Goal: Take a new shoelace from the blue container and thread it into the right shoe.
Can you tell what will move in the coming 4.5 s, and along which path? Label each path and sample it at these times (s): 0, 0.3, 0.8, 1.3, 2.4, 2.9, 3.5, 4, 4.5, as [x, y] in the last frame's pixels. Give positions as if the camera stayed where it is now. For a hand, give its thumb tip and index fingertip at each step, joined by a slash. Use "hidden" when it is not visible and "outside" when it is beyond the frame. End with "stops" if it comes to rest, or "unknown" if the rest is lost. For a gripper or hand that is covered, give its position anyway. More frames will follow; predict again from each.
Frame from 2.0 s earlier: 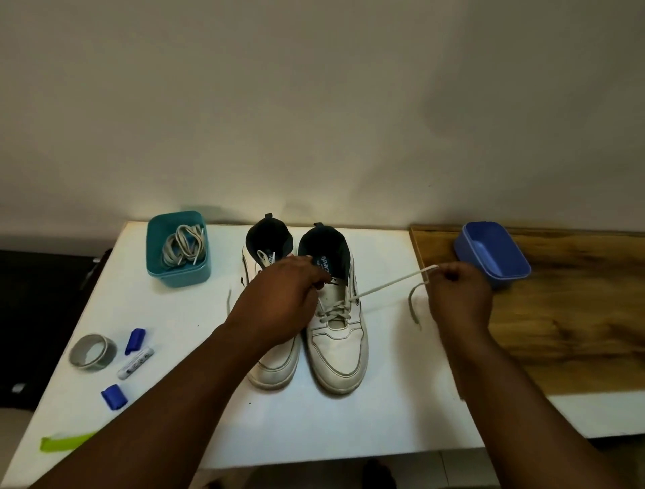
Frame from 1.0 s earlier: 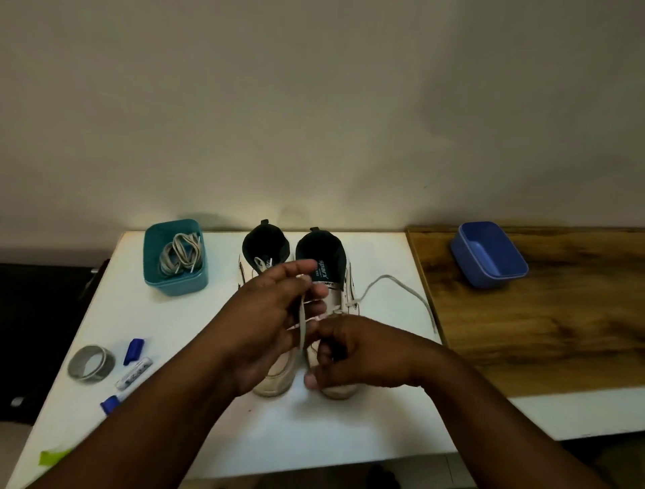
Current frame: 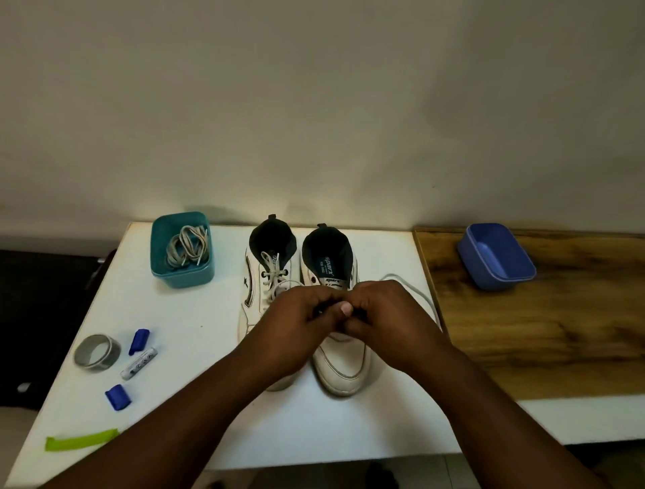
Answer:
white shoelace: [345, 309] [337, 317] [340, 309] [348, 308] [347, 306] [360, 293] [348, 299] [357, 294] [347, 301]
left hand: [346, 305]/[359, 300] [335, 315]/[329, 321] [329, 293]/[334, 291] [337, 296]/[329, 302] [337, 293]/[338, 290] [361, 316]/[334, 287] [349, 320]/[330, 284] [349, 316]/[331, 275] [335, 305]/[331, 257]
right hand: [333, 321]/[340, 326] [330, 327]/[328, 332] [349, 293]/[364, 291] [356, 302]/[351, 299] [356, 292]/[352, 293] [432, 254]/[458, 232] [360, 291]/[358, 288] [384, 270]/[392, 226] [358, 279]/[353, 285]

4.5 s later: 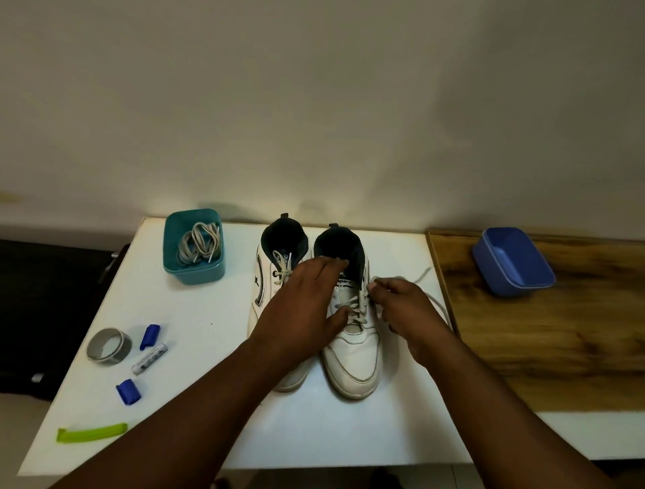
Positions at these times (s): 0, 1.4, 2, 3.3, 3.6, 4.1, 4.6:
white shoelace: [358, 302] [378, 310] [364, 290] [338, 303] [343, 296] [341, 304] [335, 303]
left hand: [347, 307]/[343, 258] [371, 317]/[368, 310] [352, 246]/[377, 269] [343, 274]/[341, 293] [332, 265]/[336, 285] [324, 288]/[323, 309] [323, 289]/[326, 309]
right hand: [371, 281]/[365, 286] [378, 286]/[384, 279] [380, 271]/[387, 271] [341, 297]/[342, 313] [351, 281]/[344, 282] [350, 297]/[346, 299] [341, 294]/[338, 296]

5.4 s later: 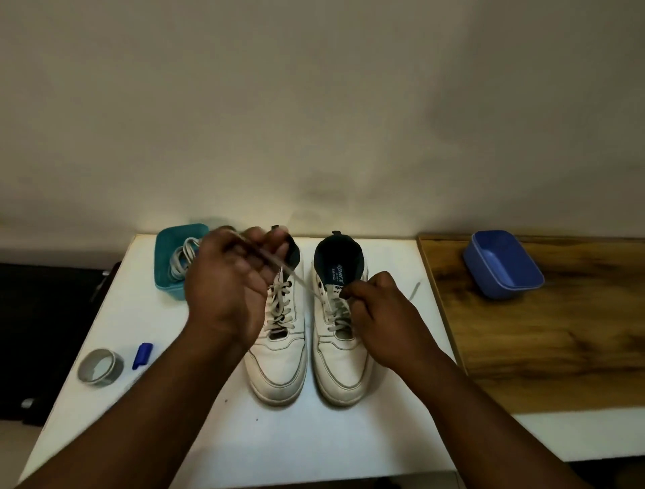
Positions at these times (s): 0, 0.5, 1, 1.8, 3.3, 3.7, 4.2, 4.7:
white shoelace: [322, 300] [327, 303] [340, 307] [326, 303] [328, 306] [326, 302] stops
left hand: [239, 231]/[241, 237] [264, 284]/[250, 299] [300, 306]/[283, 304] [309, 273]/[326, 285] [317, 292]/[320, 291] [320, 293]/[322, 293] [313, 292]/[322, 298] [216, 238]/[234, 231]
right hand: [355, 295]/[343, 290] [357, 301]/[343, 287] [374, 308]/[372, 292] [331, 296]/[328, 291] [338, 291]/[335, 294] [338, 291]/[337, 298] [332, 291]/[329, 298] [358, 294]/[346, 278]

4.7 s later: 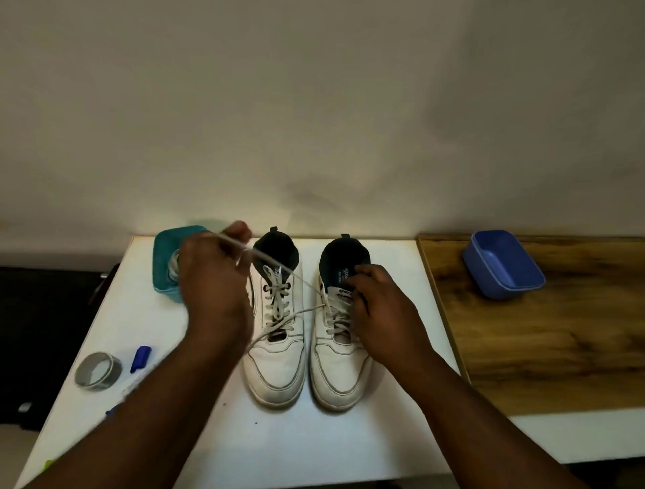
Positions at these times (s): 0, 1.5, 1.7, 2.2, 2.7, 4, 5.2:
white shoelace: [324, 302] [335, 301] [339, 301] [330, 328] [317, 315] [348, 317] [340, 310]
left hand: [214, 240]/[232, 233] [257, 290]/[247, 304] [298, 278]/[302, 249] [343, 279]/[351, 275] [307, 266]/[316, 263] [342, 297]/[339, 293] [316, 287]/[325, 273]
right hand: [357, 295]/[346, 279] [362, 256]/[352, 259] [402, 243]/[373, 246] [330, 301]/[330, 327] [318, 315]/[342, 328] [361, 297]/[353, 297] [357, 301]/[360, 300]

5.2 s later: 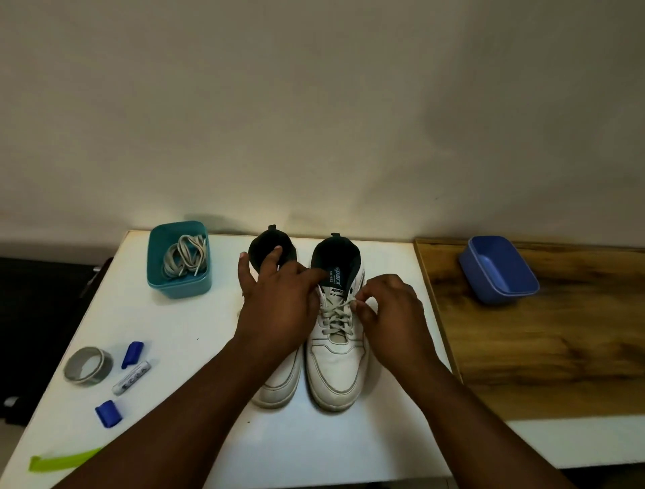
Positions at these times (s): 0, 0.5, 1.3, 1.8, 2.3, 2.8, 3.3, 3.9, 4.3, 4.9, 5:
white shoelace: [338, 311] [351, 303] [319, 299] [330, 293] [344, 307] [332, 311] [337, 314] stops
left hand: [314, 288]/[323, 274] [309, 282]/[309, 268] [283, 259]/[335, 283] [334, 290]/[344, 284] [328, 271]/[324, 276] [332, 288]/[336, 278] [337, 291]/[338, 272] [337, 294]/[344, 243] [337, 284]/[341, 242] [331, 282]/[331, 248] [327, 283]/[329, 255]
right hand: [355, 302]/[357, 301] [409, 272]/[405, 265] [324, 298]/[322, 262] [327, 299]/[321, 305] [356, 288]/[364, 290] [352, 306]/[348, 306] [350, 304]/[345, 300] [356, 295]/[345, 298] stops

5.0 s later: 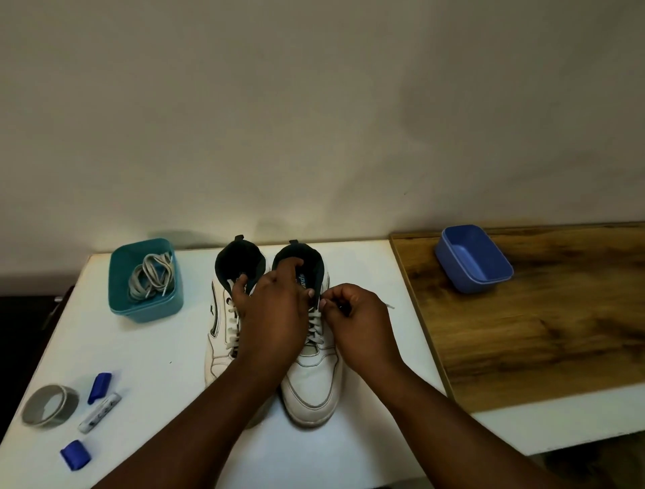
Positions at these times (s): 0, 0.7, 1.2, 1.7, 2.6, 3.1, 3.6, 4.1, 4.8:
white shoelace: [314, 321] [318, 318] [320, 320] [317, 316] [310, 317] [311, 317] [321, 317] [305, 299] [300, 290]
left hand: [300, 290]/[300, 261] [302, 293]/[302, 251] [307, 295]/[305, 252] [292, 295]/[304, 269] [258, 289]/[270, 260] [274, 296]/[289, 274] [302, 307]/[317, 288] [297, 264]/[320, 283] [311, 302]/[329, 311]
right hand: [325, 301]/[320, 302] [330, 295]/[323, 300] [329, 294]/[326, 298] [341, 291]/[338, 280] [332, 303]/[338, 310] [329, 305]/[328, 305] [327, 308]/[328, 309] [298, 314]/[293, 303] [310, 290]/[300, 290]

